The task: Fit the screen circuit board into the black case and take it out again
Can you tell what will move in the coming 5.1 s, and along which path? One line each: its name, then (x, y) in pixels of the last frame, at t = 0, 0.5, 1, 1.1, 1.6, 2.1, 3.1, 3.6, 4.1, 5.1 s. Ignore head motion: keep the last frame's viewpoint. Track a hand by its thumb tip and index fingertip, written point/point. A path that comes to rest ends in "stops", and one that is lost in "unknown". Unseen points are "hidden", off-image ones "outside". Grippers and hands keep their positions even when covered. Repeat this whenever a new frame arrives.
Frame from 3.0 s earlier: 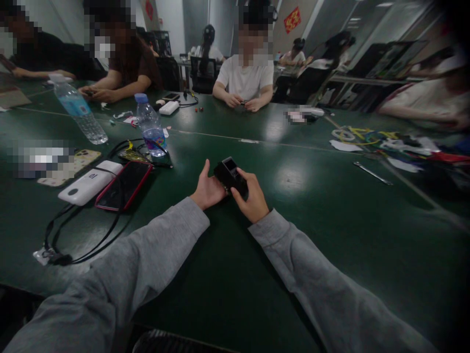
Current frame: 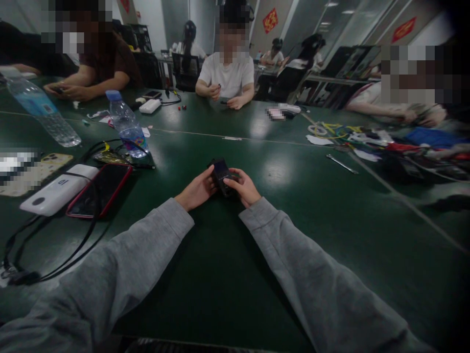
black plastic case: (224, 177) (212, 180) (212, 181) (213, 180) (249, 159) (241, 169) (241, 169) (220, 170) (215, 175) (215, 184)
circuit board with small screen: (222, 172) (210, 176) (210, 174) (211, 174) (211, 178) (211, 178) (210, 176) (207, 178) (205, 180) (213, 179)
left hand: (213, 166)/(221, 169) (202, 160)/(221, 164) (199, 160)/(218, 162) (198, 161)/(217, 163) (197, 161)/(214, 162) (197, 161)/(215, 163) (195, 160)/(212, 163) (195, 161)/(214, 163) (194, 160)/(216, 163) (207, 164)/(226, 167)
right hand: (224, 179)/(227, 171) (216, 185)/(217, 177) (209, 192)/(216, 170) (211, 191)/(217, 169) (243, 169)/(259, 150) (242, 176)/(248, 161) (240, 178)/(245, 162) (224, 183)/(231, 159) (217, 187)/(219, 165) (217, 188)/(225, 182)

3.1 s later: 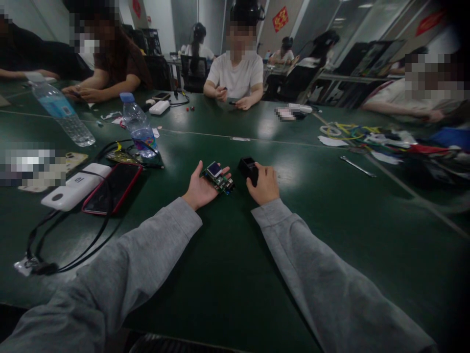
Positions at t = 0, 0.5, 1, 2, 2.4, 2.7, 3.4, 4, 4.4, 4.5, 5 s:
black plastic case: (249, 170) (229, 170) (223, 175) (223, 185) (228, 182) (231, 178) (231, 179) (226, 184) (224, 185) (224, 185) (222, 182)
circuit board with small screen: (218, 176) (215, 178) (213, 180) (221, 179) (227, 175) (231, 171) (231, 172) (225, 177) (223, 178) stops
left hand: (204, 160)/(220, 163) (204, 161)/(222, 164) (202, 160)/(224, 164) (215, 164)/(234, 168) (214, 160)/(234, 171) (232, 177)/(235, 173) (232, 181)/(236, 173) (212, 159)/(237, 171) (213, 160)/(235, 169) (213, 160)/(234, 168) (210, 160)/(230, 165)
right hand: (249, 179)/(253, 163) (232, 183)/(240, 160) (226, 188)/(228, 165) (226, 189)/(234, 183) (230, 183)/(240, 182) (233, 179)/(242, 179) (232, 181)/(242, 180) (228, 186)/(237, 184) (226, 188)/(237, 185) (226, 187)/(236, 184) (223, 186)/(229, 178)

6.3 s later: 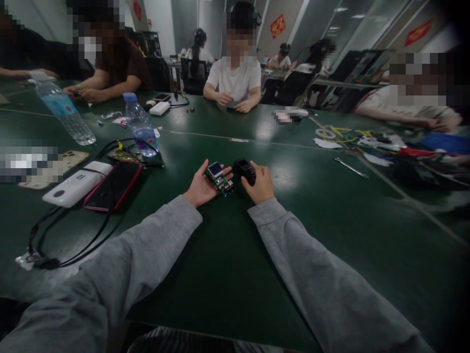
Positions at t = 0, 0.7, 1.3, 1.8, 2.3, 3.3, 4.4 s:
black plastic case: (244, 172) (245, 186) (219, 205) (223, 204) (211, 205) (213, 205) (220, 211)
circuit board with small screen: (219, 177) (215, 198) (203, 204) (205, 205) (208, 194) (210, 196) (219, 202)
left hand: (209, 159)/(224, 164) (203, 179)/(221, 183) (192, 183)/(215, 187) (193, 183)/(218, 191) (194, 180)/(216, 189) (203, 185)/(222, 189) (208, 185)/(232, 196)
right hand: (244, 178)/(250, 162) (246, 196)/(256, 176) (220, 219)/(230, 193) (226, 217)/(238, 192) (212, 220)/(220, 195) (216, 206)/(221, 198) (219, 219)/(230, 212)

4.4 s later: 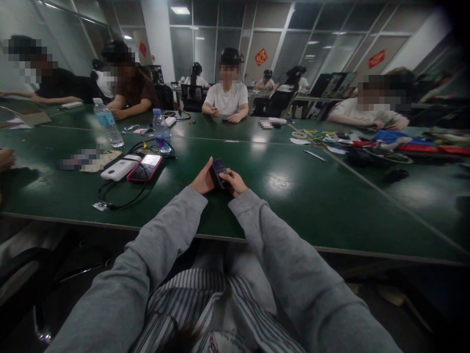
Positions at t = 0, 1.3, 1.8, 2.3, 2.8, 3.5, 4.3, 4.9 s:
black plastic case: (220, 174) (213, 173) (226, 159) (238, 163) (237, 167) (237, 167) (237, 167) (229, 161)
circuit board with small screen: (219, 168) (212, 168) stops
left hand: (212, 158)/(227, 165) (205, 157)/(218, 163) (200, 158)/(215, 163) stops
right hand: (219, 174)/(226, 175) (212, 174)/(219, 168) (225, 167)/(235, 152) (237, 170)/(244, 159) (236, 172)/(243, 163) (237, 170)/(243, 164) (236, 171)/(243, 165) (230, 166)/(236, 157)

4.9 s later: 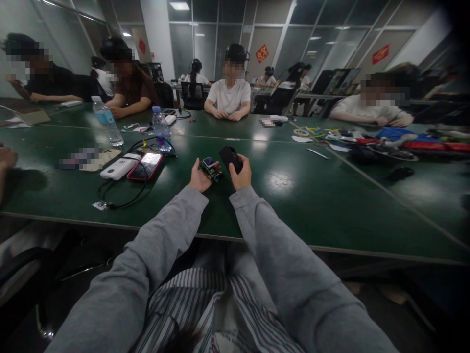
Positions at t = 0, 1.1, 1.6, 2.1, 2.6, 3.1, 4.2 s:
black plastic case: (231, 159) (214, 171) (218, 172) (218, 170) (220, 162) (222, 156) (223, 156)
circuit board with small screen: (211, 170) hidden (218, 167) (217, 166) (219, 158) (221, 152) (222, 152)
left hand: (199, 158)/(214, 160) (213, 160)/(219, 159) (215, 160)/(223, 160) (215, 156)/(224, 158) (220, 152)/(226, 153) (224, 158)/(222, 155) (224, 158)/(217, 155)
right hand: (231, 164)/(237, 155) (215, 169)/(221, 165) (217, 170)/(225, 169) (219, 168)/(227, 169) (220, 161)/(228, 162) (224, 156)/(229, 158) (225, 156)/(230, 158)

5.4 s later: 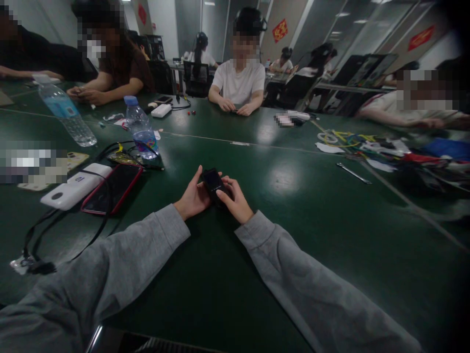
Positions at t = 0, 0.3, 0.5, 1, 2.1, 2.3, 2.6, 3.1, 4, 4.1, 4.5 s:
black plastic case: (215, 186) (217, 185) (217, 186) (243, 172) (234, 180) (235, 180) (236, 175) (217, 190) (220, 189) stops
left hand: (203, 166)/(223, 174) (204, 167)/(221, 176) (204, 166)/(221, 176) (203, 167)/(220, 175) (206, 170)/(221, 174) (206, 170)/(221, 174) (205, 169)/(222, 174) (212, 173)/(222, 176) (221, 183)/(226, 171) (221, 183)/(226, 172) (217, 177)/(224, 174)
right hand: (217, 191)/(221, 182) (214, 195)/(223, 175) (214, 199)/(221, 174) (238, 183)/(254, 161) (233, 188)/(239, 171) (235, 187)/(240, 169) (235, 186)/(245, 165) (214, 200)/(218, 178) (224, 193)/(234, 186) (225, 193)/(234, 186) (219, 193)/(225, 182)

